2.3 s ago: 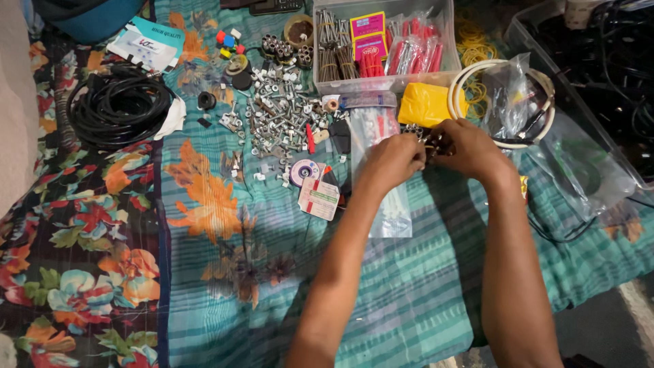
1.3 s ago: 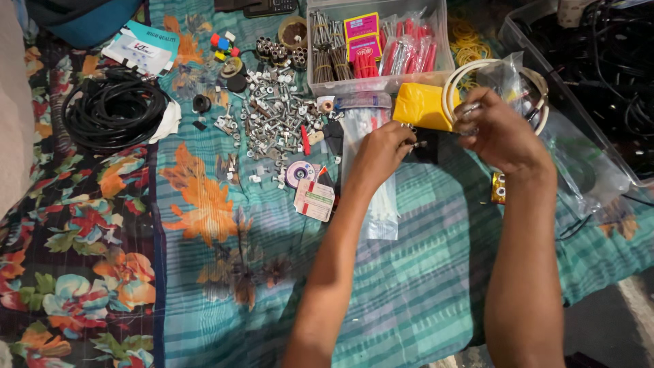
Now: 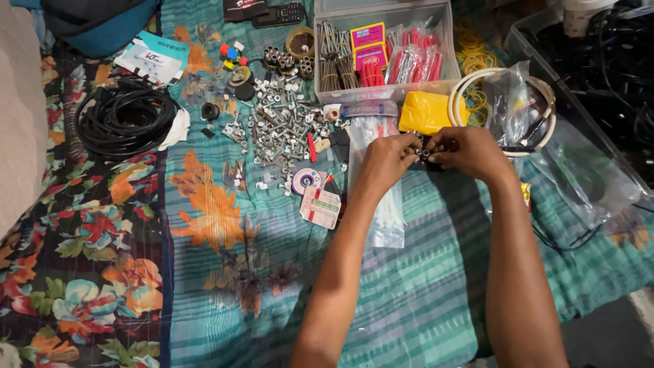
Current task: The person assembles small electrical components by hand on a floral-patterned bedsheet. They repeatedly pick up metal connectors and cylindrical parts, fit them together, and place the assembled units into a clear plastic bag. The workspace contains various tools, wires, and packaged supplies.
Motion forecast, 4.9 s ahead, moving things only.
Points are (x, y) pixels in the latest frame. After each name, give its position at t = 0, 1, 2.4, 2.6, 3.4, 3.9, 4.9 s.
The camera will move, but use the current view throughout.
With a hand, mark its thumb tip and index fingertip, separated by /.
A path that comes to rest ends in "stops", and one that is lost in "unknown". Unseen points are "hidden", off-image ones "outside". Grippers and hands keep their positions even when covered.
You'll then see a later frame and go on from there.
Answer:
left hand: (418, 156)/(418, 143) (416, 153)/(417, 142) (421, 165)/(414, 159) (420, 165)/(413, 159) (421, 165)/(416, 150) stops
right hand: (433, 159)/(431, 150) (446, 155)/(448, 144) (435, 166)/(448, 142) (435, 168)/(446, 140) (434, 169)/(435, 146) stops

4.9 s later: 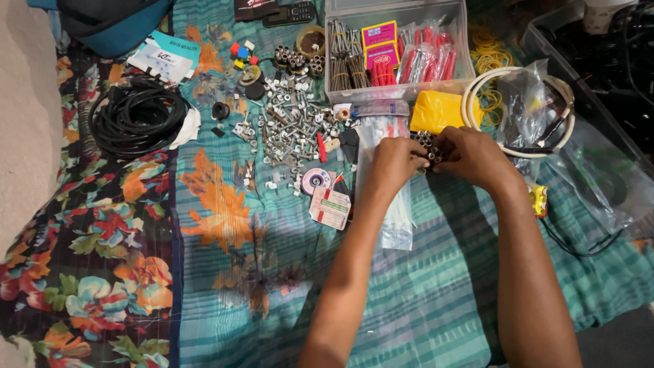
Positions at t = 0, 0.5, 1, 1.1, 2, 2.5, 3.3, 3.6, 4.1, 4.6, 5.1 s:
yellow rubber band: hidden (421, 170) (440, 132) (430, 129) (432, 127) (426, 124) (422, 124) (428, 130) (437, 142) (435, 151) hidden
left hand: (428, 161)/(426, 149) (427, 159)/(428, 150) (424, 131)/(428, 121) (427, 129)/(431, 118) (413, 130)/(401, 117) (422, 126)/(413, 124) (427, 130)/(417, 132) (427, 133)/(419, 134) (427, 146)/(429, 138) (425, 148)/(428, 140) (423, 149)/(426, 143)
right hand: (438, 169)/(440, 146) (438, 170)/(442, 147) (456, 129)/(452, 125) (445, 135)/(439, 133) (462, 117)/(460, 105) (426, 141)/(440, 79) (426, 131)/(449, 65) (435, 143)/(437, 94) (453, 160)/(447, 144) (450, 165)/(447, 144) (449, 167)/(441, 149)

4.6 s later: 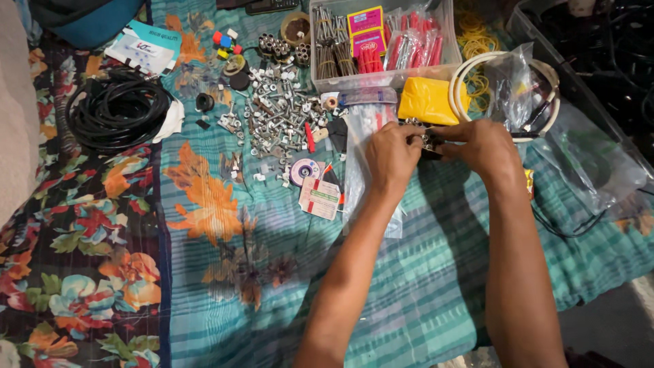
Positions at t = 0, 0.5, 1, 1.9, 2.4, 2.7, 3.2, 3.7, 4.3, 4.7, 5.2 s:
left hand: (416, 135)/(419, 127) (413, 136)/(417, 130) (418, 136)/(420, 131) (423, 149)/(425, 134) (429, 151)/(424, 136) (427, 149)/(422, 134) (424, 149)/(422, 132) (422, 149)/(420, 135) (419, 152)/(416, 140) (409, 136)/(405, 131) (400, 142)/(401, 125)
right hand: (441, 152)/(438, 130) (440, 154)/(432, 135) (438, 153)/(434, 137) (439, 151)/(438, 137) (440, 148)/(441, 128) (436, 144)/(437, 128) (449, 143)/(448, 116) (433, 138)/(432, 133) (434, 142)/(433, 132) (444, 130)/(440, 122) (421, 160)/(425, 130)

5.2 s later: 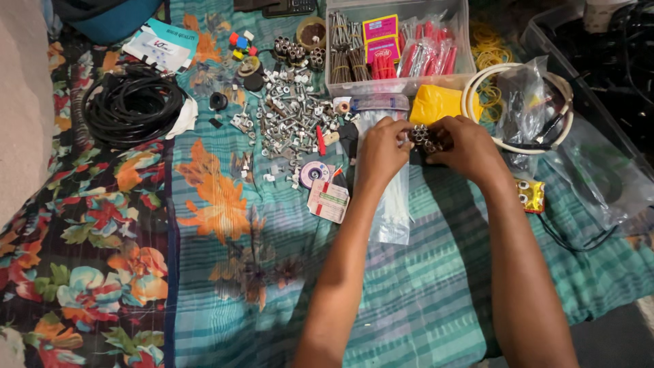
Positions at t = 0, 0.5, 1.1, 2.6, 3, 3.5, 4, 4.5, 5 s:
bundle of metal connectors: (433, 147) (430, 153) hidden (417, 160) stops
bundle of metal connectors: (419, 135) (419, 139) hidden (413, 151) stops
left hand: (410, 143)/(412, 127) (406, 145)/(415, 128) (288, 126)/(288, 110) (246, 138)/(265, 128) (304, 142)/(303, 136) (286, 138)/(283, 133) (292, 134)/(289, 129) (295, 139)/(294, 130) (283, 145)/(285, 138)
right hand: (431, 162)/(435, 132) (432, 163)/(429, 129) (372, 168)/(361, 143) (302, 143)/(297, 131) (307, 139)/(308, 132) (306, 166)/(299, 155) (305, 145)/(303, 134) (304, 142)/(308, 122) (301, 145)/(294, 135)

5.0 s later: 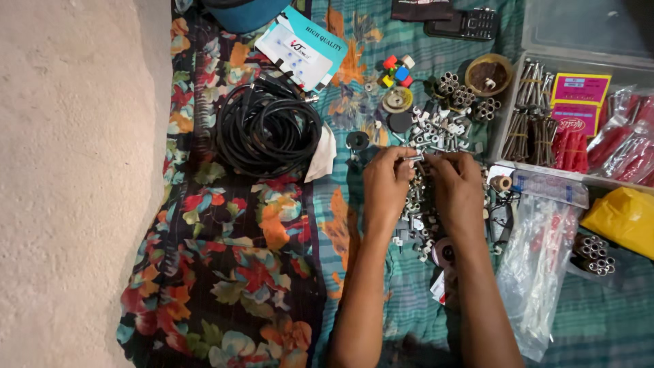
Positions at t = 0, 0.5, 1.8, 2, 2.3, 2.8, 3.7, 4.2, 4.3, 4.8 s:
small bunch of silver screws: (415, 158) (420, 156) (436, 156) (437, 158) (440, 160) (441, 162) (418, 148) (419, 149) (421, 148) (430, 151)
left hand: (407, 161)/(411, 151) (411, 160)/(418, 148) (429, 159)/(428, 152) (432, 158)/(432, 152) (432, 161)/(433, 152) (436, 161)/(438, 153) (413, 153)/(411, 147) (416, 154)/(414, 146) (417, 154)/(415, 146) (427, 156)/(425, 147)
right hand: (432, 170)/(429, 155) (428, 175)/(435, 163) (449, 166)/(452, 157) (443, 169)/(450, 151) (444, 169)/(447, 151) (444, 170)/(449, 150) (442, 169)/(434, 147) (437, 172)/(437, 156) (445, 168)/(444, 152) (455, 163)/(459, 150)

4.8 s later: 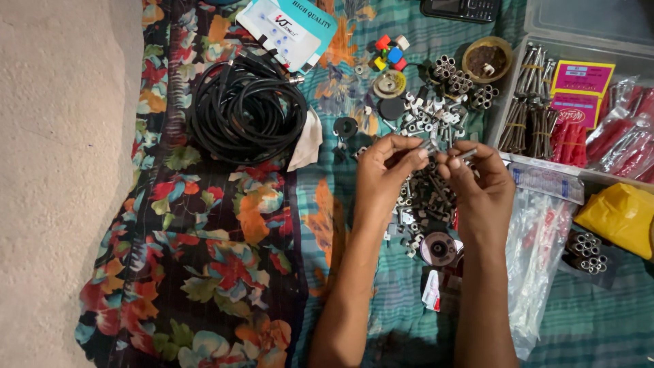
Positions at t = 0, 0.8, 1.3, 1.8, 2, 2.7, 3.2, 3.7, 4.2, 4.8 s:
small bunch of silver screws: (427, 147) (441, 150) (442, 151) (443, 155) (442, 157) (449, 155) (448, 157) (449, 154) (452, 153) (458, 152)
left hand: (423, 153)/(422, 143) (434, 153)/(432, 147) (435, 155)/(433, 147) (435, 160)/(437, 148) (432, 164)/(437, 154) (413, 140)/(416, 134) (413, 139)/(412, 143) (412, 135)/(412, 138) (445, 150)/(448, 141) (453, 152)/(450, 141)
right hand: (452, 161)/(457, 147) (441, 161)/(449, 146) (442, 162)/(446, 140) (444, 162)/(447, 146) (441, 163)/(442, 151) (454, 157)/(457, 151) (451, 163)/(453, 148) (451, 160)/(455, 145) stops

